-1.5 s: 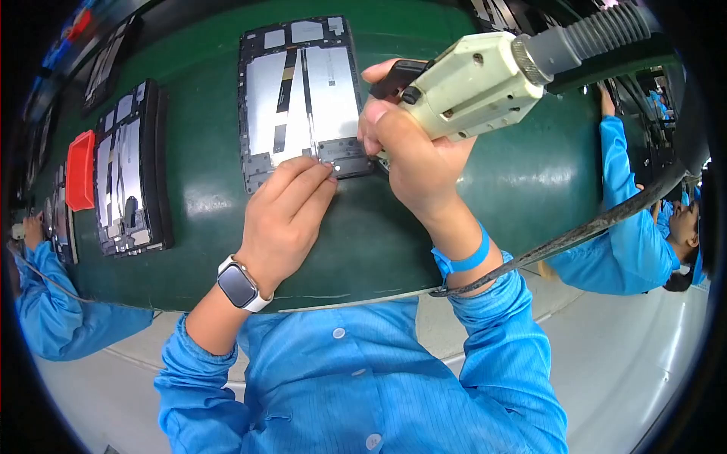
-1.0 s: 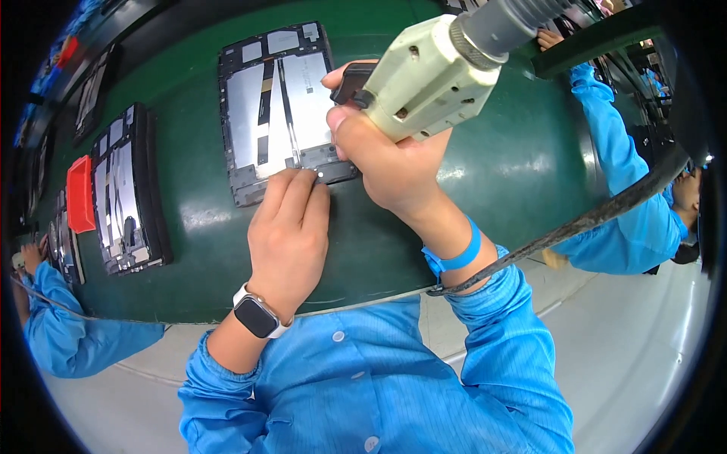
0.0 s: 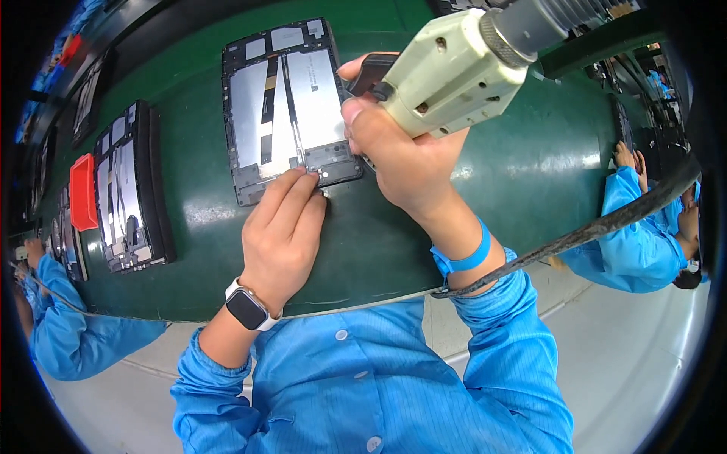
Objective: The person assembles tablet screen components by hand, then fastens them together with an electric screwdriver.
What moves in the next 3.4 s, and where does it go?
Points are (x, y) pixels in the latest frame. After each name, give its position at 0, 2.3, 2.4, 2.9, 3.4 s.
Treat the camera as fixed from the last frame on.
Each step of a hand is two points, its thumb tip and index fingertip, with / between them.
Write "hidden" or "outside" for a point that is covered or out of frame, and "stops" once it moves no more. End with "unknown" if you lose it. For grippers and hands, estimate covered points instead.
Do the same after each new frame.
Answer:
pale green electric screwdriver: (452, 75) (477, 56) (475, 56) (503, 73) (502, 77)
tablet screen assembly: (287, 108) (119, 66) stops
tablet screen assembly: (124, 187) (126, 191) (125, 194) (192, 140) (261, 118)
left hand: (313, 209)/(317, 195) (117, 224)/(106, 204) (121, 220)/(104, 196) (168, 160)/(178, 143) (317, 180)/(313, 159)
right hand: (346, 108)/(350, 70) (415, 64)/(414, 49) (412, 64)/(411, 49) (425, 73)/(430, 48) (415, 81)/(426, 51)

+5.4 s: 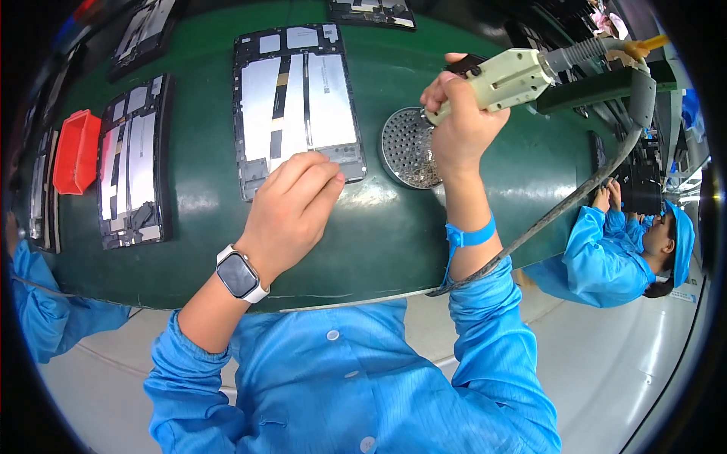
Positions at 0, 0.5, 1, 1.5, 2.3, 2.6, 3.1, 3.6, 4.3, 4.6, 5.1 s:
pale green electric screwdriver: (505, 81) (507, 81) (531, 98) (444, 105) (499, 103) (477, 107) (483, 106) (490, 110) (491, 109) (491, 111) (498, 109)
tablet screen assembly: (296, 108) (296, 105) (288, 108) (279, 110) (306, 105) (314, 104) (315, 104) (313, 104) (318, 103) (319, 105) (309, 103)
left hand: (328, 191)/(336, 180) (329, 191)/(337, 178) (318, 198)/(333, 180) (319, 196)/(332, 180) (313, 202)/(329, 182) (310, 207)/(326, 185) (319, 214)/(323, 189) (309, 205)/(313, 188) (315, 193)/(317, 176) (312, 198)/(315, 177) (282, 192)/(253, 142)
right hand: (448, 76)/(448, 60) (457, 76)/(456, 64) (453, 84)/(454, 60) (356, 125)/(354, 93) (409, 108)/(410, 77) (386, 117)/(398, 84) (390, 117)/(403, 83) (394, 115)/(405, 82) (398, 116)/(408, 82) (400, 117)/(408, 84) (412, 109)/(422, 75)

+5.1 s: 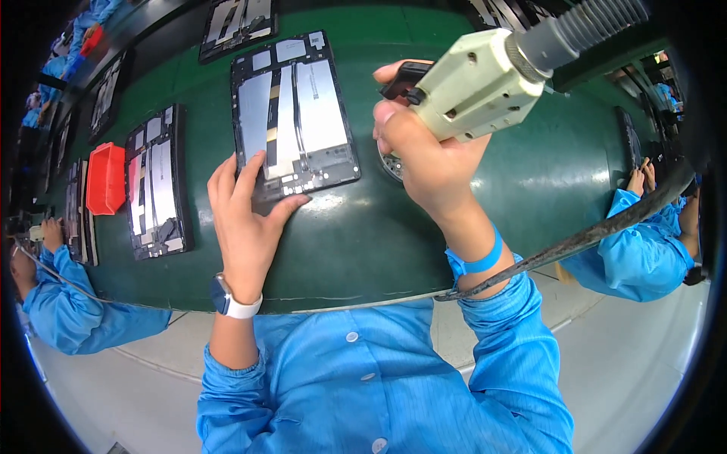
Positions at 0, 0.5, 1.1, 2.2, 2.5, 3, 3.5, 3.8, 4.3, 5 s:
pale green electric screwdriver: (477, 87) (490, 58) (477, 60) (467, 81) (471, 79) (477, 76) (482, 82) (477, 84) (455, 78) (496, 91)
tablet screen assembly: (292, 116) (254, 96) (136, 63) (109, 90) stops
tablet screen assembly: (239, 25) (239, 25) (239, 25) (188, 22) (225, 18) (287, 99) (296, 107) stops
left hand: (294, 201)/(259, 157) (248, 154)/(229, 126) (97, 105)/(103, 99) (224, 40)/(194, 57) (232, 50)/(232, 59) (316, 166)/(311, 146) (352, 171)/(354, 157) (352, 173)/(356, 159) (350, 175)/(351, 159) (330, 181)/(340, 166)
right hand: (383, 105)/(388, 69) (422, 67)/(421, 48) (416, 73)/(415, 58) (412, 91)/(427, 64) (413, 88)/(423, 66) (414, 88)/(421, 65) (407, 97)/(418, 68) (395, 103)/(401, 74) (382, 100)/(380, 76) (404, 106)/(406, 78)

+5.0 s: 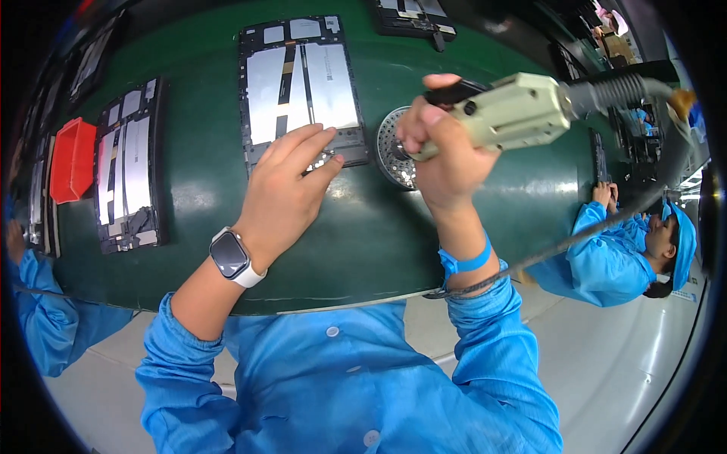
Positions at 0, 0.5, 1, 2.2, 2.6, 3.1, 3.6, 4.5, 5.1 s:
pale green electric screwdriver: (511, 113) (498, 130) (495, 129) (438, 86) (425, 87) (493, 92) (486, 94) (493, 101) (480, 92)
tablet screen assembly: (300, 96) (301, 96) hidden (292, 97) (293, 99) (295, 99) (295, 101) (252, 105) (245, 109)
right hand: (422, 112)/(427, 84) (429, 128)/(431, 106) (419, 129)/(432, 104) (358, 103)/(355, 80) (348, 109)/(350, 82) (409, 96)/(407, 69) (403, 101)/(402, 70) (405, 105)/(406, 68) (396, 102)/(396, 67)

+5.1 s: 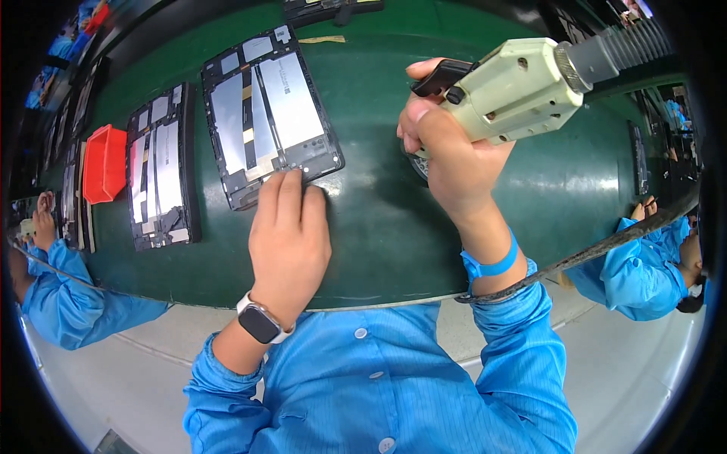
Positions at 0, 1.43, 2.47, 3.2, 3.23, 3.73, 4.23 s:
pale green electric screwdriver: (511, 91) (525, 88) (524, 86) (518, 86) (519, 85) (535, 89) (497, 75)
tablet screen assembly: (268, 116) (336, 158) (338, 156) (340, 159) (341, 158) (343, 156) (290, 138)
round perforated metal screw tray: (423, 157) (423, 157) (423, 157) (423, 157) (423, 157) (423, 157) (455, 153)
left hand: (309, 208)/(313, 186) (313, 254)/(321, 244) (331, 269)/(335, 258) (329, 274)/(336, 254) (329, 275)/(337, 255) (311, 227)/(278, 151) (221, 151)/(227, 115)
right hand: (422, 103)/(420, 66) (443, 96)/(445, 64) (439, 100)/(442, 67) (431, 101)/(437, 70) (431, 102)/(436, 71) (460, 98)/(463, 64) (444, 189)/(484, 109)

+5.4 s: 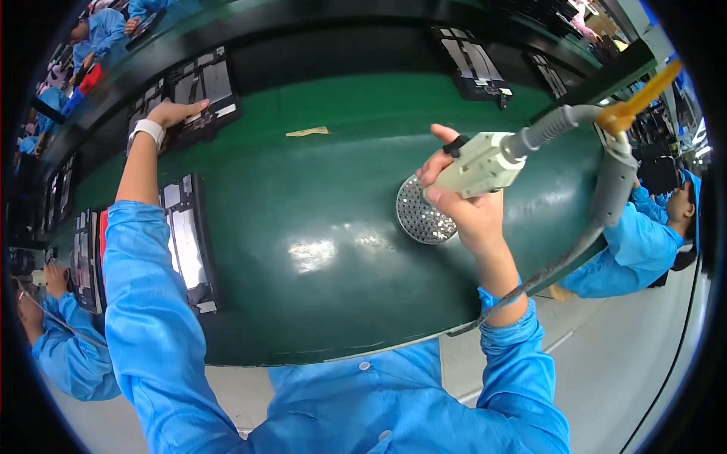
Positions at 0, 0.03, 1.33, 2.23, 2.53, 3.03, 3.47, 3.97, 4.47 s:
pale green electric screwdriver: (483, 165) (491, 167) (497, 148) (505, 153) (498, 186) (476, 210) (465, 219) (485, 144) (476, 140)
tablet screen assembly: (204, 91) (209, 91) (323, 213) (322, 209) (315, 211) (314, 212) (315, 211) (321, 209) (321, 209)
left hand: (208, 107)/(180, 115) (208, 104)/(187, 114) (343, 294)/(350, 284) (356, 271)/(359, 262) (361, 271)/(364, 261) stops
right hand: (425, 196)/(440, 128) (430, 190)/(442, 133) (445, 162)/(446, 145) (448, 164)/(448, 141) (412, 211)/(412, 178) (399, 240)/(394, 208) (383, 250)/(382, 228) (427, 152)/(422, 142) (421, 153)/(419, 142)

